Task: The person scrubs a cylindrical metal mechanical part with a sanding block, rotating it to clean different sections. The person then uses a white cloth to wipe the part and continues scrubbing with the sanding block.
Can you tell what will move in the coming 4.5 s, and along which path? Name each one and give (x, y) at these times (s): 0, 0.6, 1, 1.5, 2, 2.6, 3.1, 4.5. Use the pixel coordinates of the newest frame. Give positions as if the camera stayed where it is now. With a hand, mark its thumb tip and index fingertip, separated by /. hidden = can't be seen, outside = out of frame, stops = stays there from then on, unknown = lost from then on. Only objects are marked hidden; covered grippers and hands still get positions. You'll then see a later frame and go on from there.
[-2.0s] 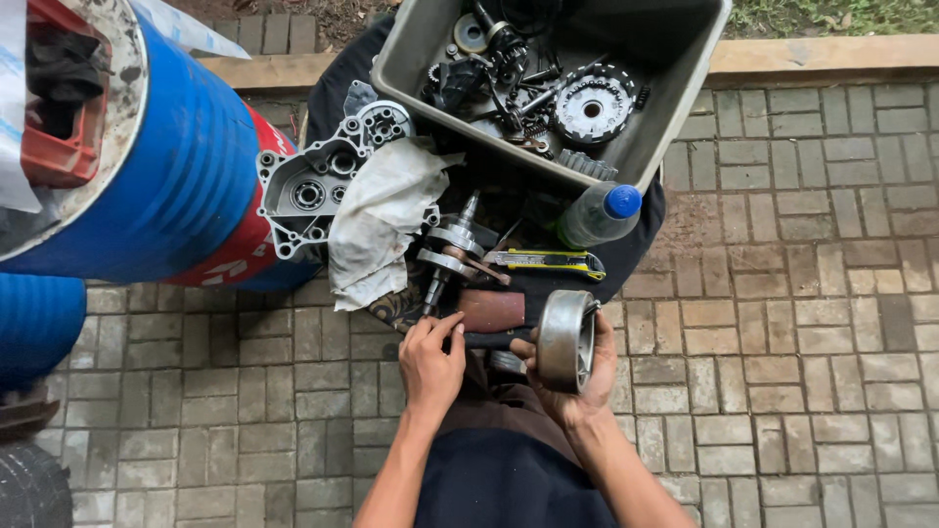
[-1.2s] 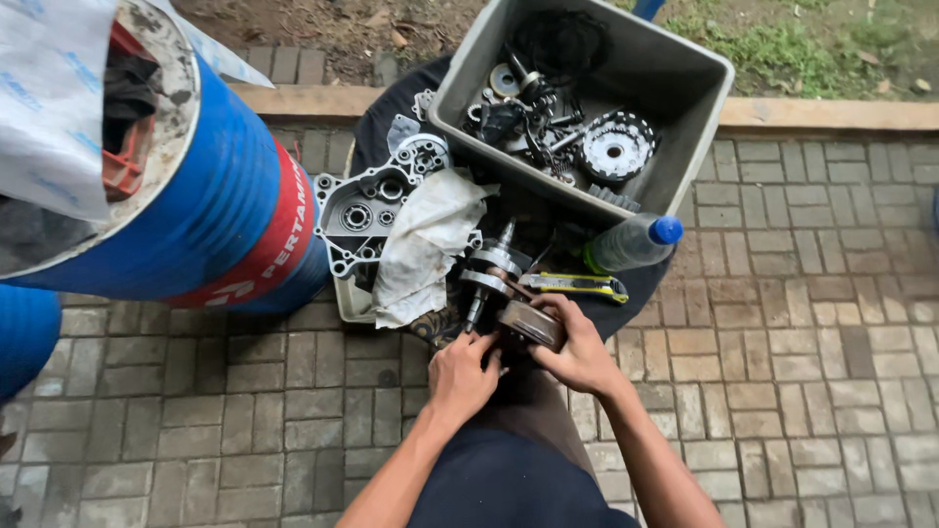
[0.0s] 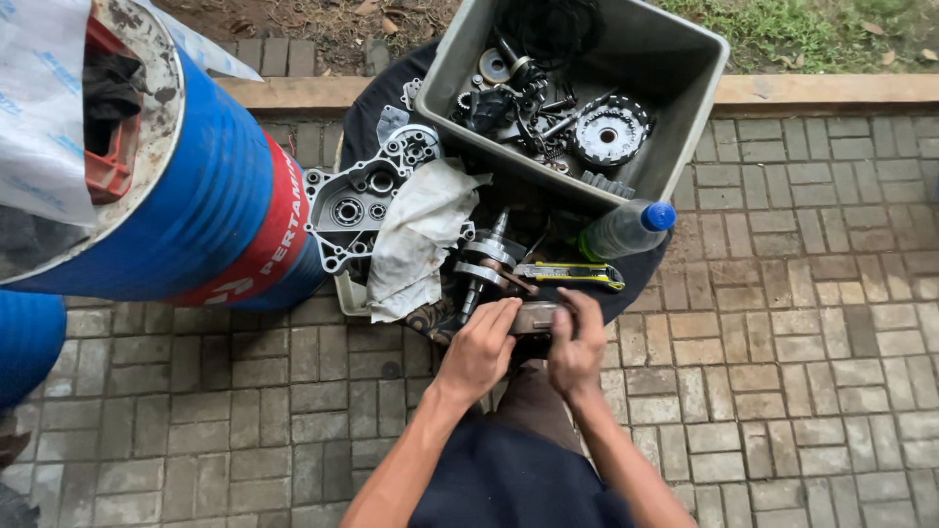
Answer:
cylindrical metal flywheel: (538, 320) (534, 325) (569, 320) (616, 360) (617, 349) (622, 342) (574, 298) (562, 306)
reddish-brown sanding block: hidden hidden (524, 323) (559, 308) (563, 312) (562, 303) (544, 295) (534, 301)
left hand: (509, 337)/(519, 299) (498, 356)/(491, 301) (504, 338)/(511, 314) (544, 320)/(537, 318) (561, 314)/(556, 318) (563, 312)/(539, 288) (546, 337)/(528, 300) (541, 351)/(516, 306)
right hand: (561, 310)/(561, 290) (504, 334)/(570, 298) (546, 329)/(607, 295) (616, 360)/(647, 344) (621, 354)/(641, 333) (622, 345)/(658, 324) (554, 313)/(607, 265) (535, 328)/(583, 281)

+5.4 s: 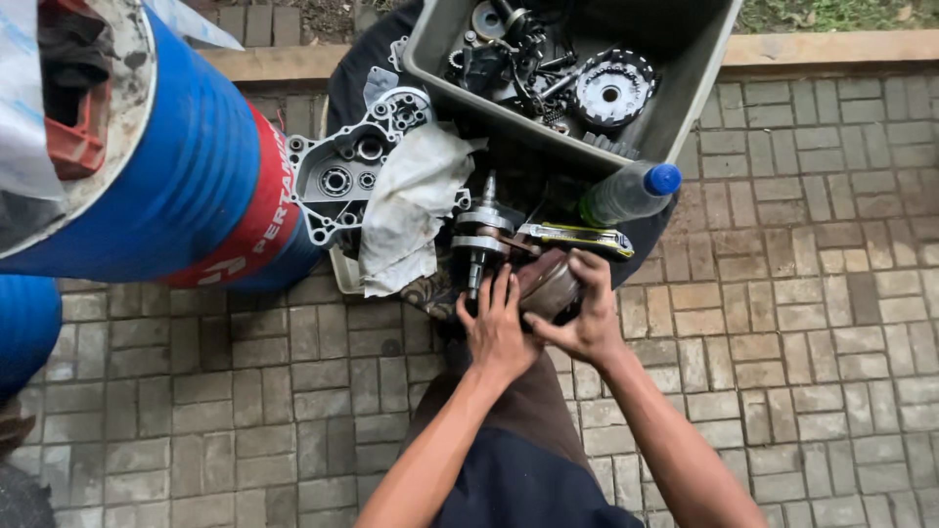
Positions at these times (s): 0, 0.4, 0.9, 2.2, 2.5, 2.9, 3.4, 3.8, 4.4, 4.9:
cylindrical metal flywheel: (555, 290) (567, 272) (557, 288) (559, 266) (559, 267) (562, 261) (559, 258) (558, 264) (557, 253) (552, 286)
left hand: (539, 335)/(515, 281) (547, 320)/(516, 280) (543, 335)/(516, 282) (552, 331)/(542, 316) (545, 327)/(536, 312) (531, 323)/(535, 292) (528, 307)/(531, 289) (518, 302)/(531, 290) (540, 316)/(530, 294) (542, 322)/(530, 292)
right hand: (526, 319)/(573, 263) (540, 294)/(593, 245) (526, 313)/(579, 261) (546, 279)/(563, 241) (548, 274)/(560, 240) (548, 258)/(564, 234) (544, 254)/(558, 227) (540, 262)/(554, 238) (541, 242)/(554, 216) (539, 282)/(548, 258)

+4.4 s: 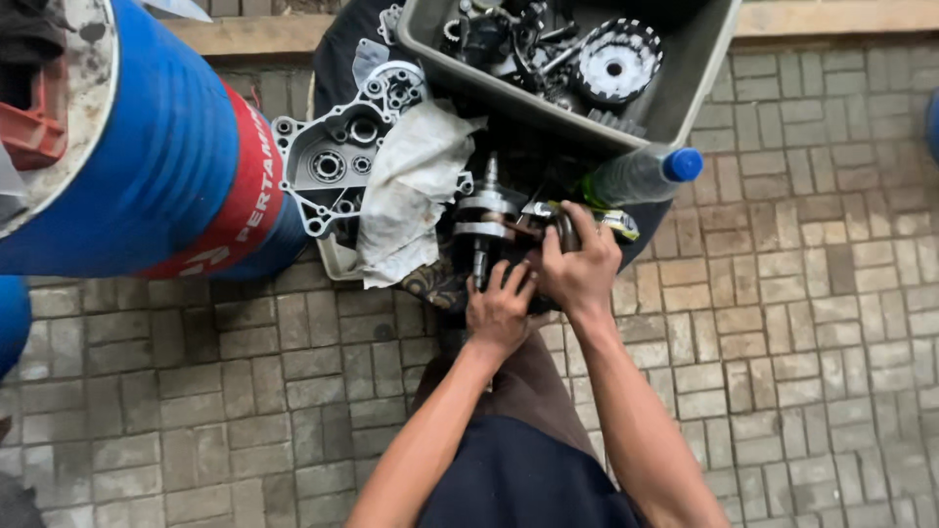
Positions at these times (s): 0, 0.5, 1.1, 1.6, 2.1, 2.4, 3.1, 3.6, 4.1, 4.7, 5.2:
cylindrical metal flywheel: (565, 238) (561, 272) (563, 248) (559, 267) (565, 236) (566, 236) (564, 236) (566, 251) (565, 227) (570, 235) (564, 245)
right hand: (547, 227)/(562, 200) (547, 268)/(557, 244) (549, 240)/(562, 216) (541, 261)/(552, 238) (550, 226)/(564, 202) (553, 227)/(566, 204) (547, 225)/(559, 203) (554, 246)/(565, 225) (549, 217)/(562, 198) (555, 224)/(564, 208) (550, 240)/(560, 218)

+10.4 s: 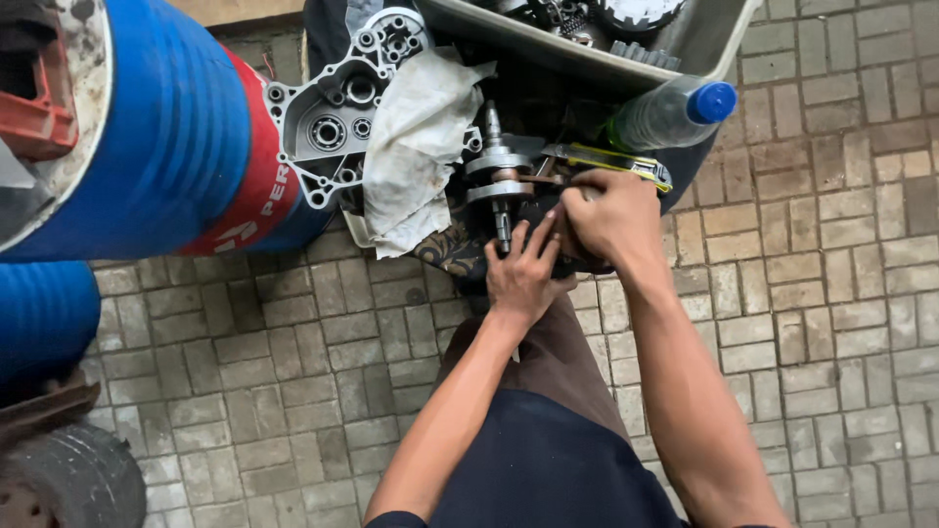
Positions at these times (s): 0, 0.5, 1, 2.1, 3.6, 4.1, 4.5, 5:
cylindrical metal flywheel: (587, 198) (588, 206) (593, 214) (616, 216) (571, 278) (571, 267) (558, 273) (579, 312)
reddish-brown sanding block: hidden hidden hidden (597, 199) (597, 199) (597, 199) (582, 214) (657, 244)
left hand: (567, 271)/(558, 239) (571, 275)/(557, 236) (568, 276)/(558, 239) (656, 217)/(598, 164) (545, 271)/(530, 278) (573, 302)/(557, 264) (564, 307)/(546, 275) (562, 350)/(543, 329)
right hand: (568, 188)/(567, 181) (580, 200)/(583, 173) (563, 250)/(614, 155) (627, 272)/(637, 203) (578, 310)/(584, 258) (605, 288)/(571, 222) (574, 235)/(605, 192) (635, 259)/(615, 244)

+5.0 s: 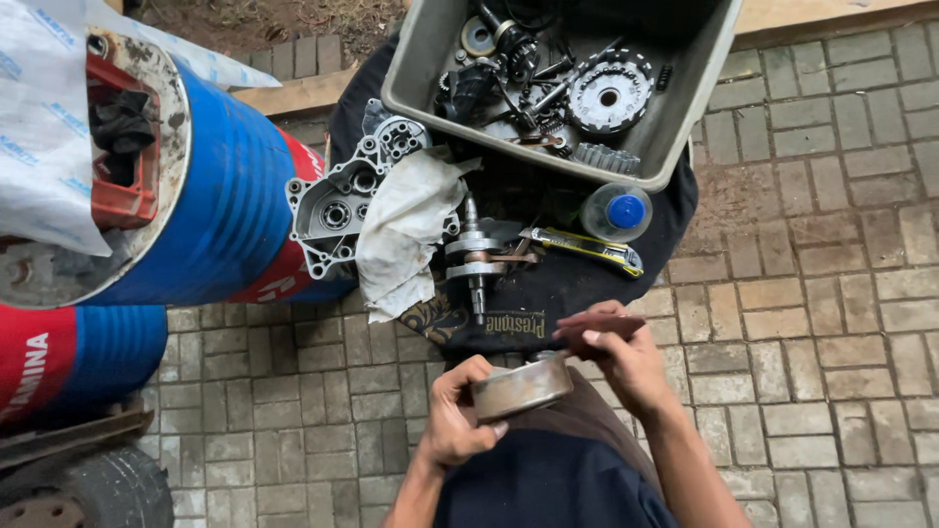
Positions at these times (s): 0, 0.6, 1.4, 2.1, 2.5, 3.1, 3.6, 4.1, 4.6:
cylindrical metal flywheel: (521, 389) (501, 384) (536, 349) (544, 337) (551, 323) (544, 320) (553, 313) stops
reddish-brown sanding block: (599, 329) (593, 329) (573, 322) (588, 332) (636, 310) (554, 287) (560, 276) hidden hidden
left hand: (501, 424)/(486, 402) (468, 415)/(471, 367) (557, 394)/(535, 353) (554, 368)/(533, 331) (543, 357)/(542, 323) (554, 341)/(541, 324) stops
right hand: (584, 340)/(569, 325) (578, 332)/(556, 320) (573, 338)/(546, 307) (570, 299)/(541, 312) (624, 304)/(609, 290) (563, 319)/(550, 282) (583, 295)/(557, 272) (593, 294)/(559, 275) (591, 292)/(558, 278)

